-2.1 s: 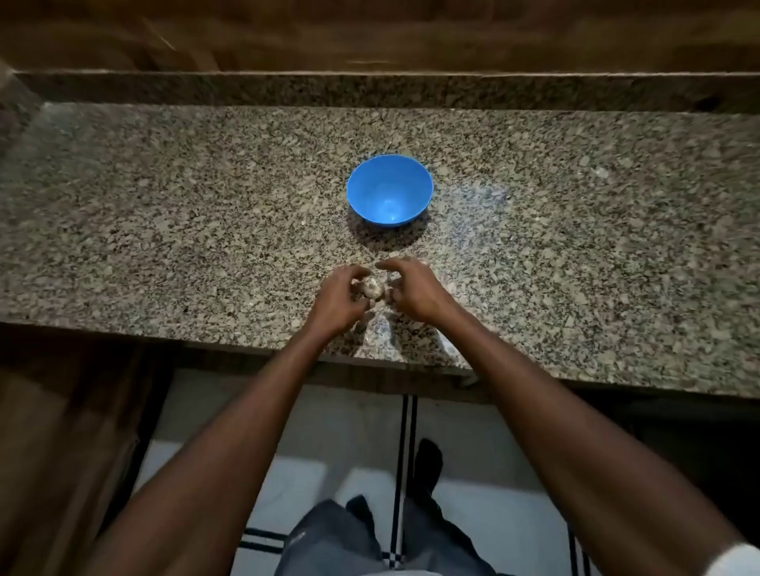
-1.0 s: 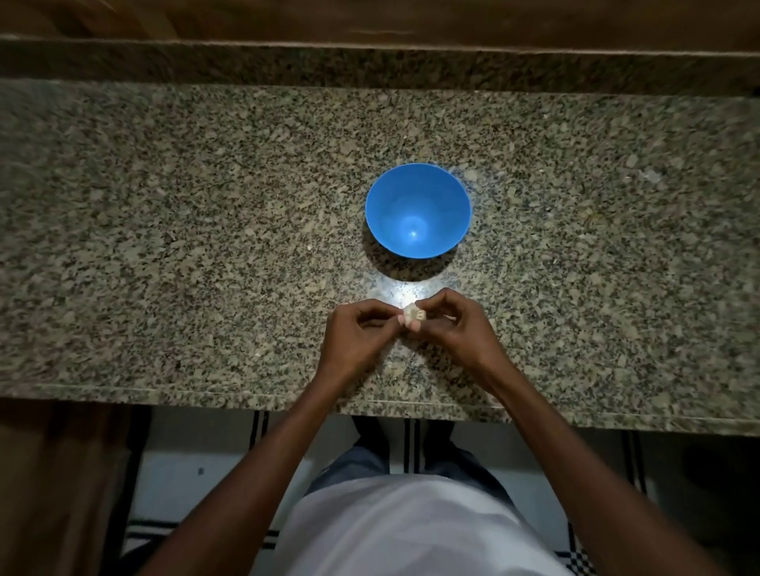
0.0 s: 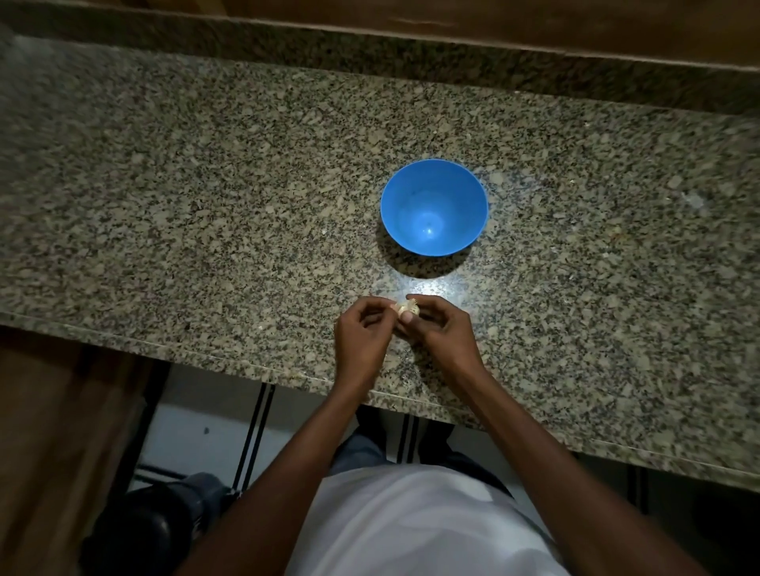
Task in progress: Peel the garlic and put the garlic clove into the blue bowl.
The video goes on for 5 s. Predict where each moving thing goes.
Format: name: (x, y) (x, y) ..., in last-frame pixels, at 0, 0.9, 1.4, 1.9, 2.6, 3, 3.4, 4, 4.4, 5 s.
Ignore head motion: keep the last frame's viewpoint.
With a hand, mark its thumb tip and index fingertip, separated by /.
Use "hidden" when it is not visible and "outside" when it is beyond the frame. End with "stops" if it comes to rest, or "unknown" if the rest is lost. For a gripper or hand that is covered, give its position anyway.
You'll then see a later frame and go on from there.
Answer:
garlic bulb: (408, 310) (396, 293) stops
garlic clove: hidden (411, 318) (441, 323) hidden hidden hidden (429, 319) (429, 329) (424, 327) (422, 324)
left hand: (391, 310)/(392, 308) (408, 328)/(403, 323) (424, 340)/(418, 328) (412, 334)/(404, 310) (407, 340)/(372, 284) (407, 339)/(373, 287) (420, 328)/(426, 310) (422, 329)/(423, 324) (421, 330)/(420, 328) (413, 313)/(414, 319)
right hand: (403, 316)/(410, 303) (417, 321)/(409, 326) (447, 323)/(445, 318) (438, 323)/(439, 321) (439, 321)/(438, 315) (439, 319)/(439, 320) (440, 322)/(435, 317) (437, 322)/(428, 330) (431, 328)/(427, 322) (428, 323)/(424, 317)

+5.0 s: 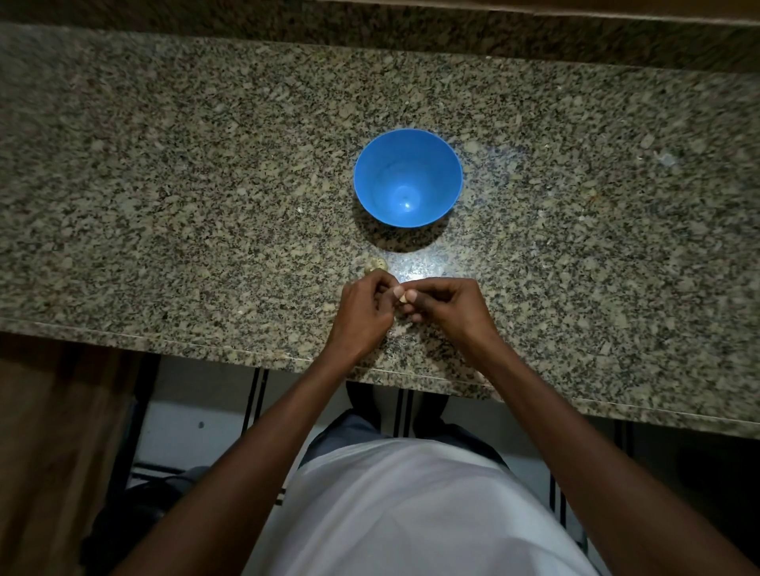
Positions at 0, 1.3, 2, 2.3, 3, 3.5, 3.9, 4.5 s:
left hand: (393, 287)/(395, 293) (398, 295)/(394, 299) (398, 304)/(402, 299) (397, 303)/(402, 305) (396, 291)/(403, 298) (399, 294)/(404, 295) (401, 299)/(397, 293) (399, 303)/(400, 297)

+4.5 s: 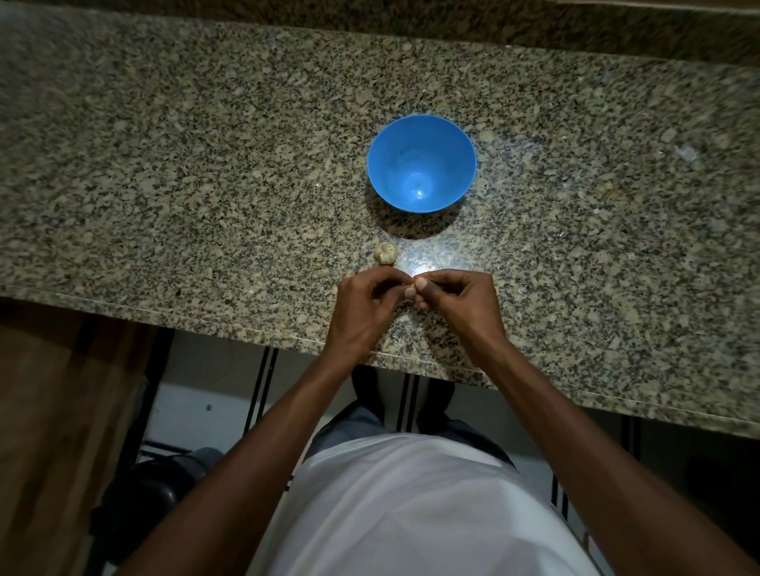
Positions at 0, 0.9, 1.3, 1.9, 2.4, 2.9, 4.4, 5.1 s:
garlic clove: (414, 283) (418, 286) (411, 288) (415, 281) (415, 283) (420, 289) (456, 245) (456, 245)
garlic skin pieces: hidden hidden hidden hidden hidden (397, 296) (398, 300) (446, 279)
left hand: (407, 287)/(408, 281) (409, 284)/(409, 287) (408, 284)/(405, 283) (407, 281)/(405, 282) (407, 284)/(403, 284) (395, 298)/(391, 297) (362, 295)/(373, 291) (357, 314)/(379, 292)
right hand: (418, 281)/(419, 281) (423, 287)/(418, 279) (413, 287)/(414, 283) (419, 284)/(416, 275) (417, 289)/(414, 281) (425, 294)/(422, 287) (415, 301)/(411, 293) (454, 278)/(455, 270)

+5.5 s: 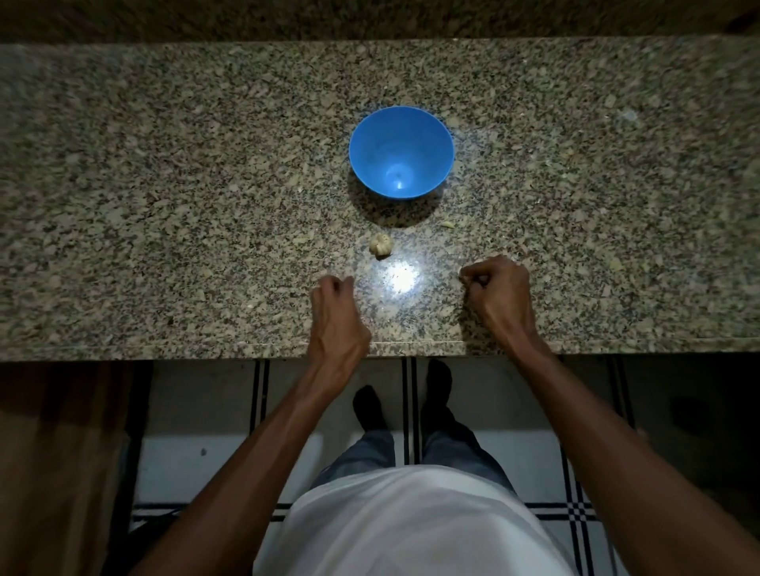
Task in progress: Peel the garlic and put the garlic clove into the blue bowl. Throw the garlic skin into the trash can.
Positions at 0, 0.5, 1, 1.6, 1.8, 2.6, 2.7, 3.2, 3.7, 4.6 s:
garlic skin pieces: (462, 274) (470, 262) (450, 290) (459, 267) (451, 279) (439, 287) (438, 288) (430, 287) (279, 295) outside
left hand: (347, 314)/(351, 281) (384, 306)/(378, 274) (419, 330)/(424, 302) (408, 321)/(413, 317) (395, 318)/(403, 319) (383, 304)/(386, 302) (386, 308)/(391, 303) (364, 323)/(384, 314) (244, 327)/(242, 322) outside
right hand: (482, 285)/(467, 276) (485, 264)/(476, 254) (469, 298)/(463, 299) (475, 270)/(463, 265) (463, 283)/(456, 292) (439, 291)/(435, 293) (438, 292)/(435, 294) (430, 289)/(426, 291) (280, 304)/(275, 307) outside

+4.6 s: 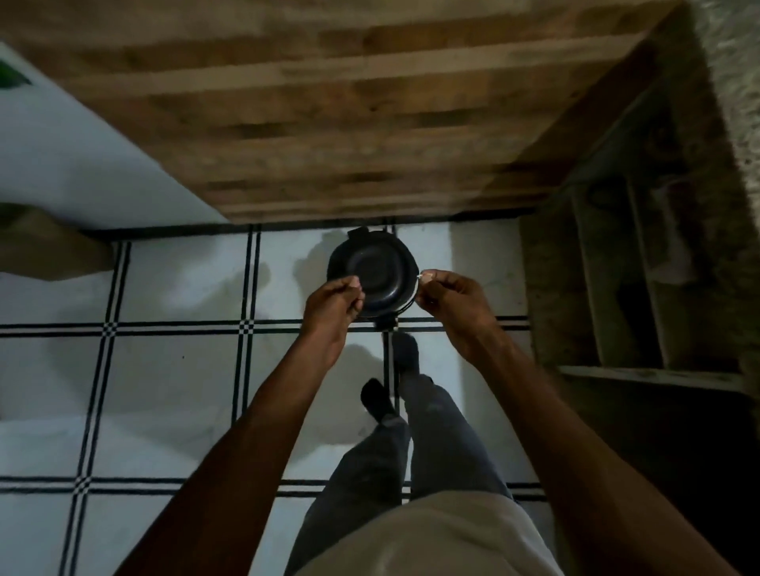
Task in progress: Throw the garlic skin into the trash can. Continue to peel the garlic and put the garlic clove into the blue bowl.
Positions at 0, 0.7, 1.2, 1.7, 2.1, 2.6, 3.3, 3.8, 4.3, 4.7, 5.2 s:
garlic skin pieces: (422, 277) (364, 287) hidden hidden hidden hidden hidden hidden hidden hidden hidden
left hand: (359, 288)/(362, 281) (347, 301)/(347, 296) unknown
right hand: (421, 284)/(415, 284) (368, 292)/(367, 292) (379, 289)/(378, 282) (372, 275)/(369, 272) (372, 263)/(367, 262) (388, 267)/(391, 269) (664, 329)/(664, 322) outside outside outside outside

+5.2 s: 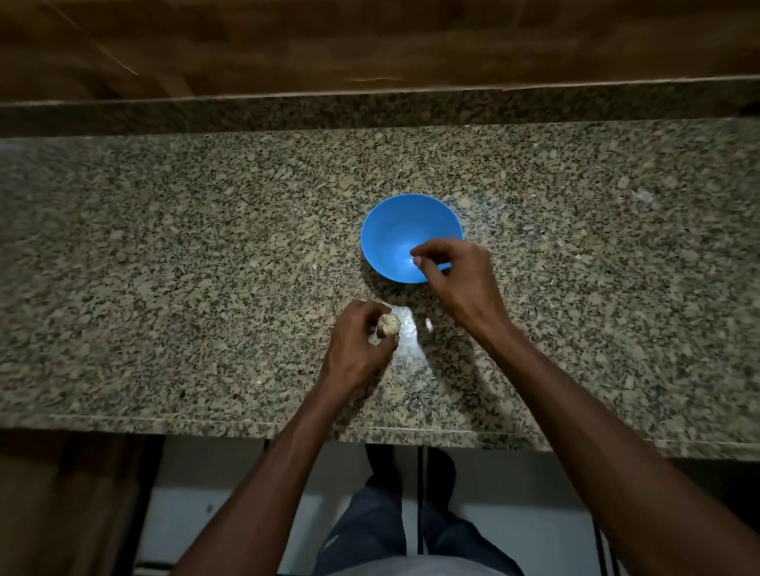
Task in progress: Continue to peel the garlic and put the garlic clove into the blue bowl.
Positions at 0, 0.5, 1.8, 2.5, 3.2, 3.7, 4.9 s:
garlic bulb: (388, 324) (407, 325) (393, 335) (397, 328) stops
garlic clove: hidden hidden hidden (414, 360) (424, 352) hidden (429, 350)
left hand: (395, 336)/(389, 317) (405, 341)/(396, 321) (378, 343)/(380, 346) (417, 361)/(406, 354) (389, 366)/(387, 352) (384, 359)/(378, 340) (386, 362)/(386, 351)
right hand: (422, 259)/(416, 252) (414, 334)/(409, 315) (395, 344)/(397, 328) (412, 361)/(413, 348) (429, 353)/(424, 346) (443, 354)/(440, 360) (437, 351)/(434, 355)

